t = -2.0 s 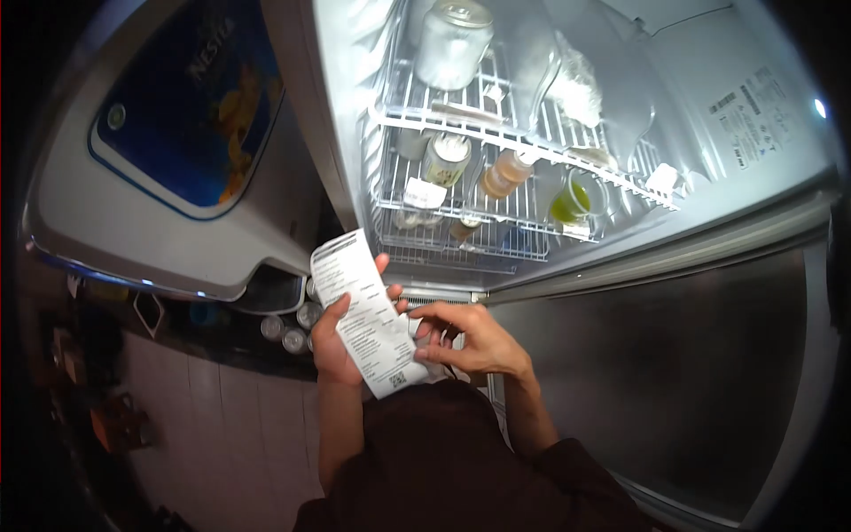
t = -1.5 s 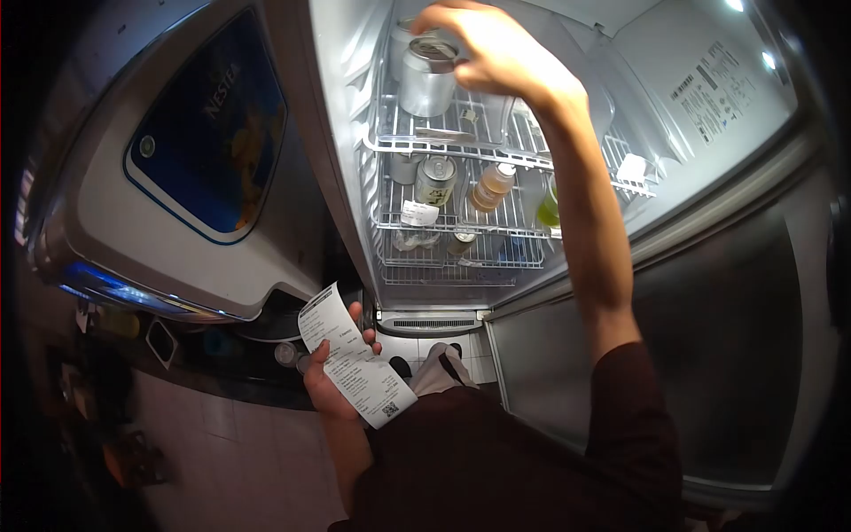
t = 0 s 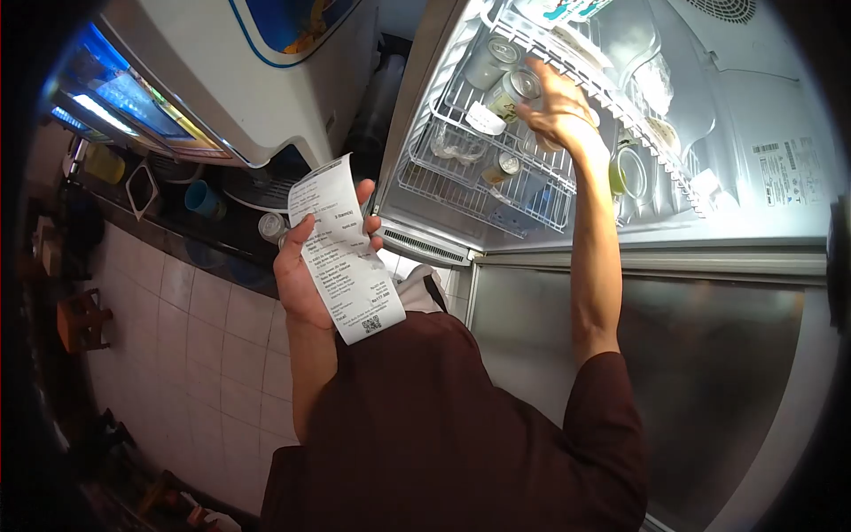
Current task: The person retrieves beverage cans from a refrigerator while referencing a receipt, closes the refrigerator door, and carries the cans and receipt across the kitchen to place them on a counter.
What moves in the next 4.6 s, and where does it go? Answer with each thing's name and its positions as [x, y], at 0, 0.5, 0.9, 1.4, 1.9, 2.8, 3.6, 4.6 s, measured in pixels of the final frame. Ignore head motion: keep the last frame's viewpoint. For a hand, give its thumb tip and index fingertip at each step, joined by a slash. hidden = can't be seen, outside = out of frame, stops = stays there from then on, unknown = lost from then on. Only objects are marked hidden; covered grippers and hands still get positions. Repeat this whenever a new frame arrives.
white paper receipt: [342, 253] [344, 259] [356, 260] [374, 263] [389, 247] [424, 235] [412, 234] [405, 221]
silver can with pale green label: [512, 93] [527, 130] [497, 215] [484, 231] [488, 240] [490, 241] [483, 237] [472, 232]
left hand: [304, 217]/[342, 176] [302, 215]/[352, 179] [323, 211]/[373, 180] [341, 212]/[392, 184] [404, 233]/[405, 191] [469, 254]/[466, 228] [460, 251]/[452, 223] [444, 242]/[433, 216]
right hand: [520, 108]/[534, 63] [508, 129]/[565, 107] [541, 197]/[501, 169] [531, 206]/[490, 172] [528, 214]/[493, 178] [495, 229]/[503, 195] [482, 224]/[496, 188] [466, 216]/[486, 182]

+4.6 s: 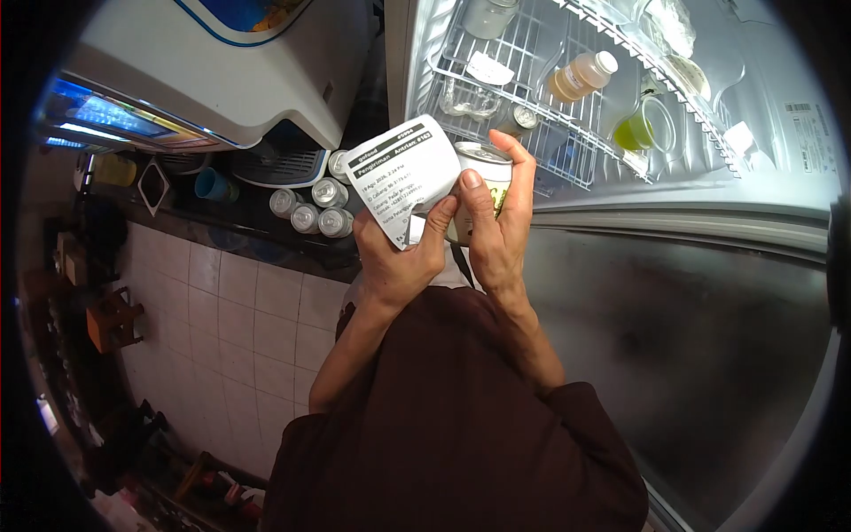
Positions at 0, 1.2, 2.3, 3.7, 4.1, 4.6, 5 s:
white paper receipt: [404, 182] [390, 162] [373, 173] [383, 172] [374, 188] [383, 193] [387, 206]
silver can with pale green label: [480, 190] [476, 190] [441, 196] [440, 200] [436, 203] [436, 214] [443, 207]
left hand: [450, 202]/[436, 175] [444, 187]/[431, 170] [415, 193]/[405, 177] [414, 198]/[405, 177] [411, 207]/[402, 187] [415, 212]/[409, 189] [423, 231]/[411, 203]
right hand: [470, 172]/[493, 134] [462, 183]/[492, 145] [437, 172]/[454, 138] [437, 174]/[450, 147] [429, 179]/[443, 154] [431, 187]/[442, 167] [444, 177]/[451, 160]

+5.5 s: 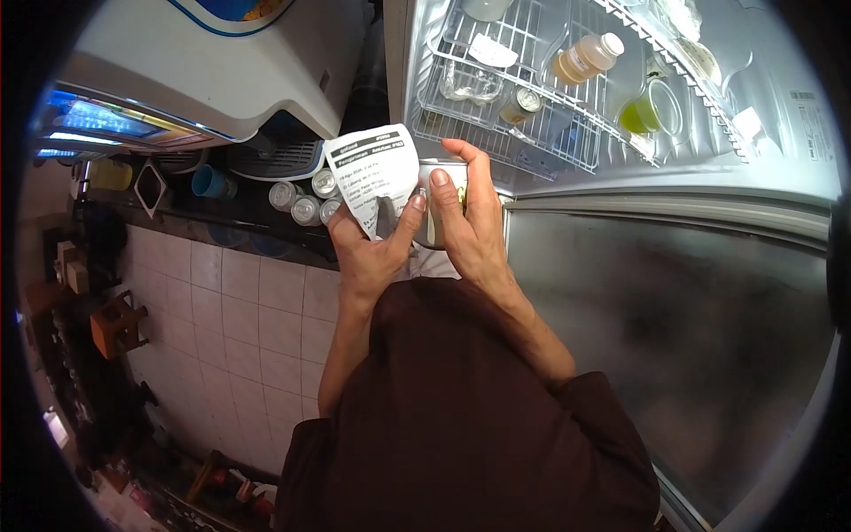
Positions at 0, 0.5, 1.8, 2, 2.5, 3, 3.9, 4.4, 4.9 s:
white paper receipt: [375, 177] [397, 172] [407, 157] [403, 155] [400, 154] [394, 168] [385, 165] [395, 168] [264, 286]
silver can with pale green label: [440, 202] [440, 211] [437, 209] [438, 207] [436, 204] [442, 202] [439, 202] [435, 207] [385, 200]
left hand: [417, 200]/[403, 179] [417, 203]/[418, 174] [411, 197]/[419, 166] [411, 194]/[417, 165] [414, 195]/[415, 163] [426, 210]/[416, 176] [421, 194]/[406, 169] [419, 190]/[413, 166] [273, 272]/[280, 274]
right hand: [441, 173]/[448, 151] [441, 180]/[449, 159] [442, 174]/[448, 155] [443, 173]/[448, 154] [441, 170]/[447, 149] [448, 168]/[455, 147] [446, 165]/[448, 149] [434, 171]/[442, 152] [364, 193]/[373, 169]

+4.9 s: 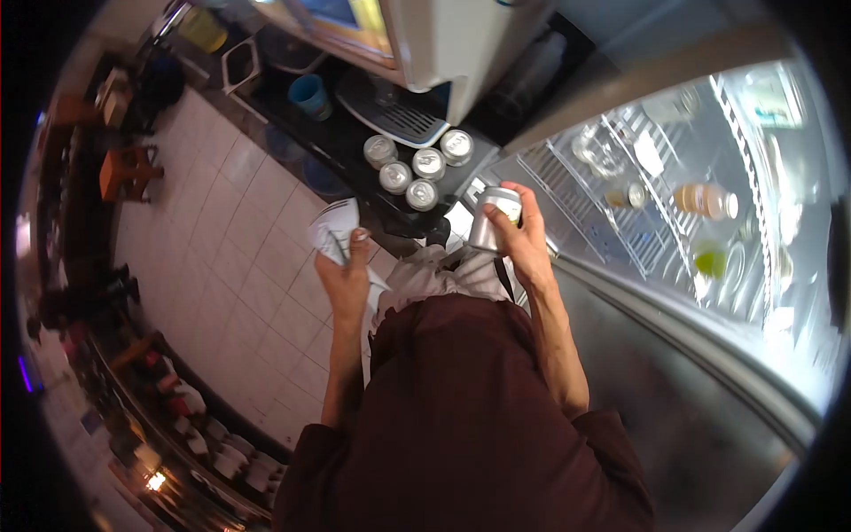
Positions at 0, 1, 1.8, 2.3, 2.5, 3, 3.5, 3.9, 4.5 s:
white paper receipt: [338, 235] [334, 240] [556, 240] [549, 248] [551, 249] [546, 255] [493, 254] [450, 283] [425, 282]
silver can with pale green label: [495, 219] [346, 138] stops
left hand: [357, 228]/[360, 232] [361, 232]/[354, 226] [551, 166]/[583, 171] [574, 207]/[580, 174] [568, 193]/[585, 177] [558, 189]/[578, 179] [479, 189]/[503, 173] [429, 224]/[440, 224] [407, 238]/[414, 232]
right hand: [486, 206]/[499, 186] [375, 232]/[376, 226] [581, 270]/[584, 264] [564, 283]/[566, 281] [560, 289]/[562, 290] [555, 297]/[556, 297] [532, 289]/[529, 283] [599, 152]/[601, 138] [613, 134]/[627, 129]

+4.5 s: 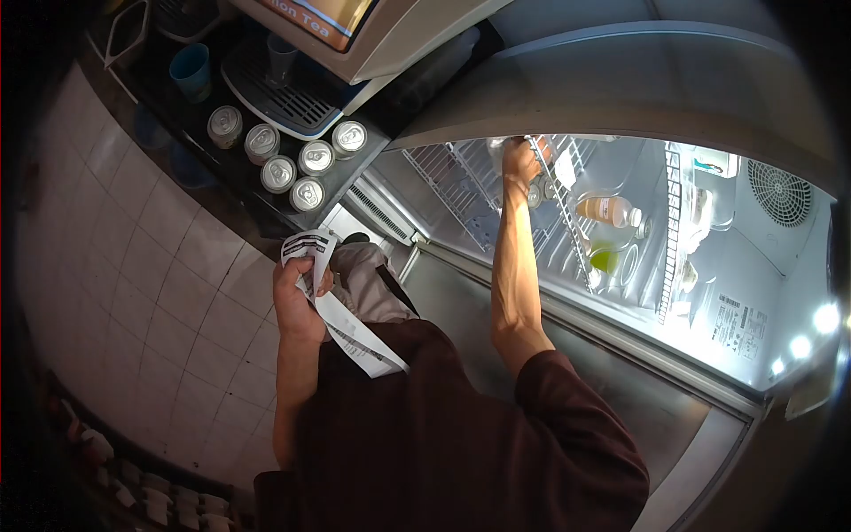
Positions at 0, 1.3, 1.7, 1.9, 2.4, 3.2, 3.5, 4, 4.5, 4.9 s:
white paper receipt: [332, 309] [481, 227] [482, 233] [464, 253] [434, 254] [428, 256] [425, 251] [422, 219] [489, 296] [470, 293]
silver can with red label: hidden hidden hidden hidden hidden [508, 166] [522, 199] [526, 211] [526, 272] [507, 260]
left hand: [305, 259]/[313, 250] [526, 161]/[515, 144] [522, 154]/[503, 146] [505, 182]/[486, 166] [466, 215]/[466, 204] [457, 197]/[456, 189] [464, 201]/[459, 181] [512, 168]/[498, 163] [523, 285]/[510, 242] [503, 308]/[489, 217]
right hand: [515, 135]/[532, 132] [506, 205]/[528, 194] [507, 211]/[529, 199] [504, 170]/[525, 160] [502, 159]/[523, 151] [492, 190]/[513, 178] [516, 207]/[537, 203] [517, 223]/[533, 223] [528, 295]/[548, 250] [517, 275]/[532, 239]

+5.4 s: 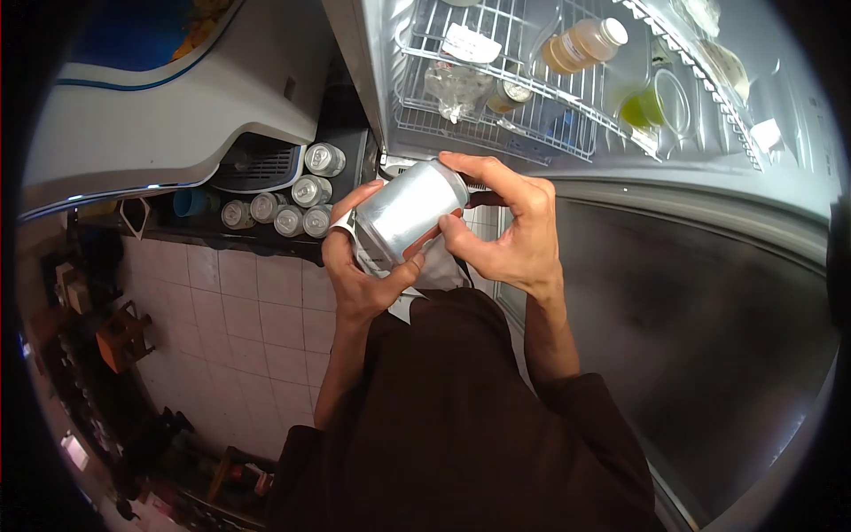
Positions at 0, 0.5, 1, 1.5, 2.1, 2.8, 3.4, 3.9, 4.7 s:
white paper receipt: [379, 277] [374, 267] [381, 265] [386, 265] [384, 265] [378, 264] [382, 257] [385, 258] [394, 301]
silver can with red label: [411, 211] [418, 230] [423, 229] [426, 233] [427, 233] [420, 231] [423, 222] [422, 213] [408, 223]
left hand: [412, 257]/[372, 187] [412, 266]/[389, 207] [416, 262]/[400, 201] [420, 265]/[406, 202] [420, 266]/[405, 203] [415, 262]/[397, 202] [419, 256]/[398, 201] [424, 244]/[392, 190] [391, 268]/[380, 194]
right hand: [446, 221]/[456, 172] [443, 227]/[447, 191] [452, 224]/[459, 193] [461, 222]/[472, 196] [454, 230]/[464, 202] [448, 224]/[458, 205] [453, 220]/[458, 199] [468, 236]/[474, 222] [547, 193]/[557, 185]

